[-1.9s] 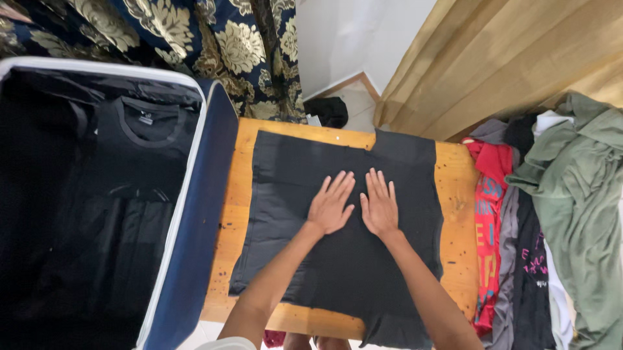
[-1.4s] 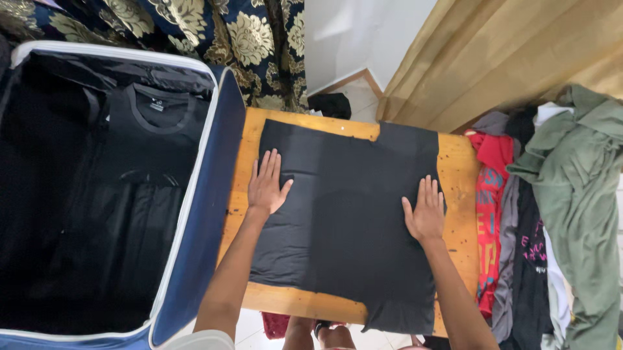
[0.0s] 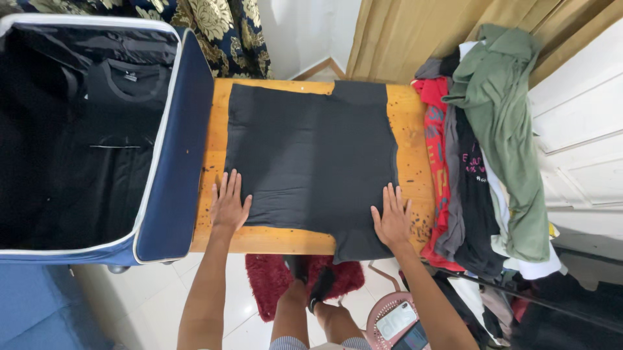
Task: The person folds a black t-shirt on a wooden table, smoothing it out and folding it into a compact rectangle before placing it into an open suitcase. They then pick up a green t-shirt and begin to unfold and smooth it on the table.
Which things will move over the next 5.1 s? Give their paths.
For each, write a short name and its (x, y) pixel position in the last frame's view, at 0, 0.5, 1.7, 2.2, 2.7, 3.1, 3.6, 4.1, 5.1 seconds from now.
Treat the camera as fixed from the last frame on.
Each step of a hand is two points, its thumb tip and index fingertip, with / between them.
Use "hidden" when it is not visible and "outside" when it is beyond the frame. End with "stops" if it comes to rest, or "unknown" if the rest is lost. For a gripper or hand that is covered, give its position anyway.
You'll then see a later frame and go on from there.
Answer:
left hand: (250, 195)/(237, 172) (248, 196)/(236, 174) (342, 272)/(344, 260) (341, 257)/(340, 256) (336, 216)/(334, 215) (336, 218)/(339, 204) (342, 209)/(341, 208) (331, 213)/(321, 208) (331, 233)/(329, 229)
right hand: (373, 207)/(388, 186) (375, 212)/(389, 192) (392, 270)/(393, 254) (392, 255)/(393, 252) (390, 211)/(391, 206) (385, 214)/(392, 218) (383, 201)/(386, 201) (389, 211)/(396, 205) (389, 222)/(396, 216)

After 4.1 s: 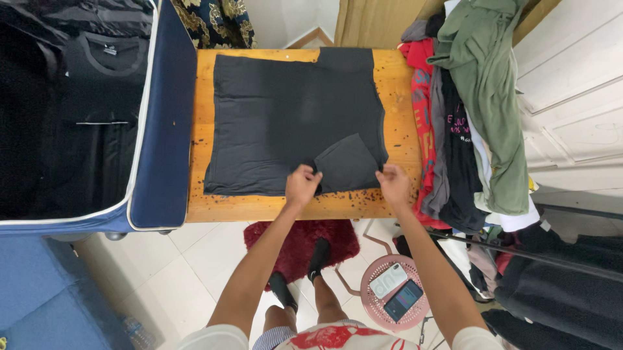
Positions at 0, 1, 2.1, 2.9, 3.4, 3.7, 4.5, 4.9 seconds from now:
left hand: (319, 174)/(310, 171) (321, 193)/(318, 190) (320, 161)/(309, 153) (334, 179)/(324, 154) (333, 179)/(323, 154) (332, 179)/(323, 154) (315, 180)/(300, 153) (253, 185)/(227, 168)
right hand: (376, 171)/(383, 165) (377, 181)/(382, 175) (362, 153)/(369, 145) (353, 181)/(360, 158) (348, 159)/(353, 134) (334, 168)/(337, 144) (355, 173)/(367, 148) (356, 174)/(367, 149)

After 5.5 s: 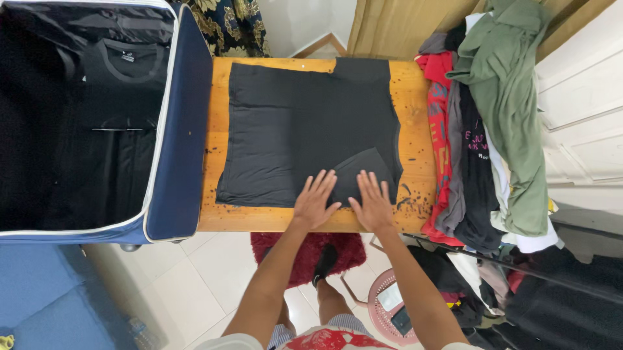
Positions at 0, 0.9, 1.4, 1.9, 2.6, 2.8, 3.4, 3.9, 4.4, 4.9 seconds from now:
black t-shirt: (311, 136) (305, 143) (302, 153) (304, 155) (305, 158) (308, 157) (309, 148) stops
left hand: (339, 202)/(331, 174) (253, 205)/(233, 182) (249, 214)/(229, 190) (245, 243)/(237, 220) (258, 215)/(258, 207) (275, 190)/(273, 184) (327, 102)/(325, 91) (345, 81)/(346, 65) (353, 79)/(348, 65) (350, 104)/(353, 86)
right hand: (350, 199)/(361, 174) (356, 205)/(369, 179) (352, 217)/(366, 193) (339, 242)/(353, 223) (348, 220)/(361, 200) (356, 190)/(368, 170) (351, 114)/(363, 88) (348, 110)/(360, 87) (349, 113)/(360, 88) (377, 91)/(396, 59)

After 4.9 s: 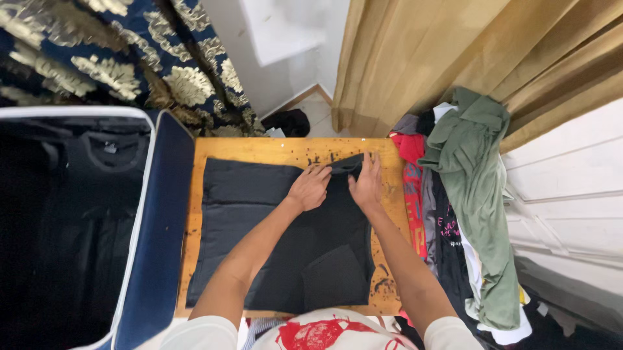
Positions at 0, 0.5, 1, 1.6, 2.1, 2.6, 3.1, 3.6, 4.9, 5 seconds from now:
black t-shirt: (285, 236) (282, 236) (280, 237) (282, 240) (283, 238) (283, 235) (284, 235) (289, 234) (291, 215) (290, 215)
left hand: (324, 194)/(327, 176) (306, 213)/(307, 198) (297, 220)/(298, 205) (313, 199)/(311, 176) (317, 197)/(312, 172) (316, 197)/(310, 171) (284, 195)/(274, 169) (305, 198)/(300, 173) (311, 198)/(303, 173) (320, 206)/(313, 180)
right hand: (351, 179)/(367, 152) (350, 198)/(348, 194) (342, 220)/(345, 218) (346, 198)/(354, 183) (336, 192)/(352, 172) (331, 197)/(344, 173) (339, 197)/(355, 173) (333, 197)/(343, 175) (335, 188)/(346, 169) (330, 198)/(340, 178)

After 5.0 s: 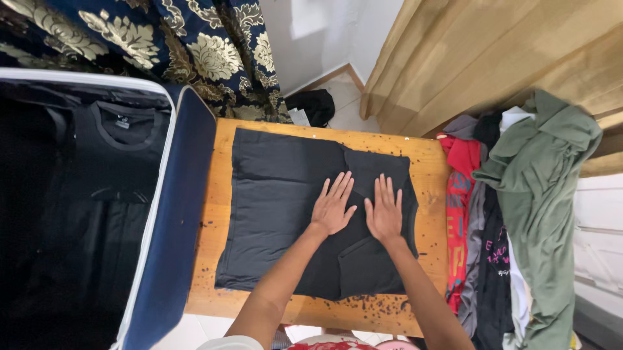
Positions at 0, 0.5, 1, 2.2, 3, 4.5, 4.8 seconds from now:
black t-shirt: (319, 212) (320, 213) (319, 217) (316, 235) stops
left hand: (355, 208)/(350, 178) (279, 202)/(260, 177) (334, 251)/(327, 222) (247, 295)/(240, 268) (230, 315)/(234, 296) (224, 288)/(227, 283) (224, 287)/(226, 279)
right hand: (366, 198)/(380, 178) (366, 204)/(380, 183) (365, 245)/(377, 223) (381, 301)/(393, 279) (384, 317)/(392, 293) (387, 312)/(388, 301) (395, 305)/(392, 298)

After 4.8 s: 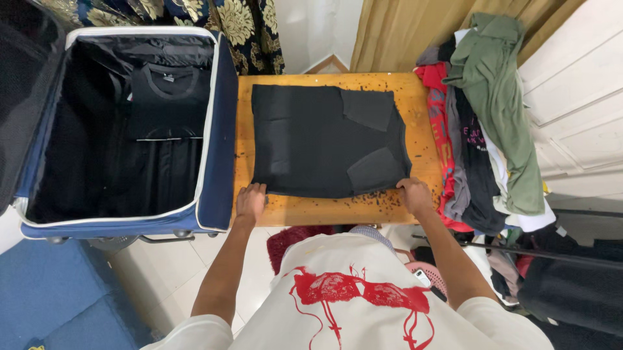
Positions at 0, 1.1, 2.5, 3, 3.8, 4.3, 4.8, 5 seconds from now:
black t-shirt: (328, 142) (330, 124) (330, 120) (331, 120) (334, 115) (330, 118) stops
left hand: (261, 197)/(262, 190) (264, 150)/(265, 146) (298, 171)/(278, 150) (304, 169)/(281, 150) (324, 158)/(316, 136) (287, 159)/(274, 140) (288, 162)/(275, 144) (288, 164)/(275, 145)
right hand: (402, 189)/(399, 185) (403, 147)/(401, 143) (348, 164)/(352, 140) (379, 163)/(388, 139) (382, 161)/(393, 137) (329, 156)/(333, 133) (369, 162)/(376, 140) (376, 162)/(385, 140)

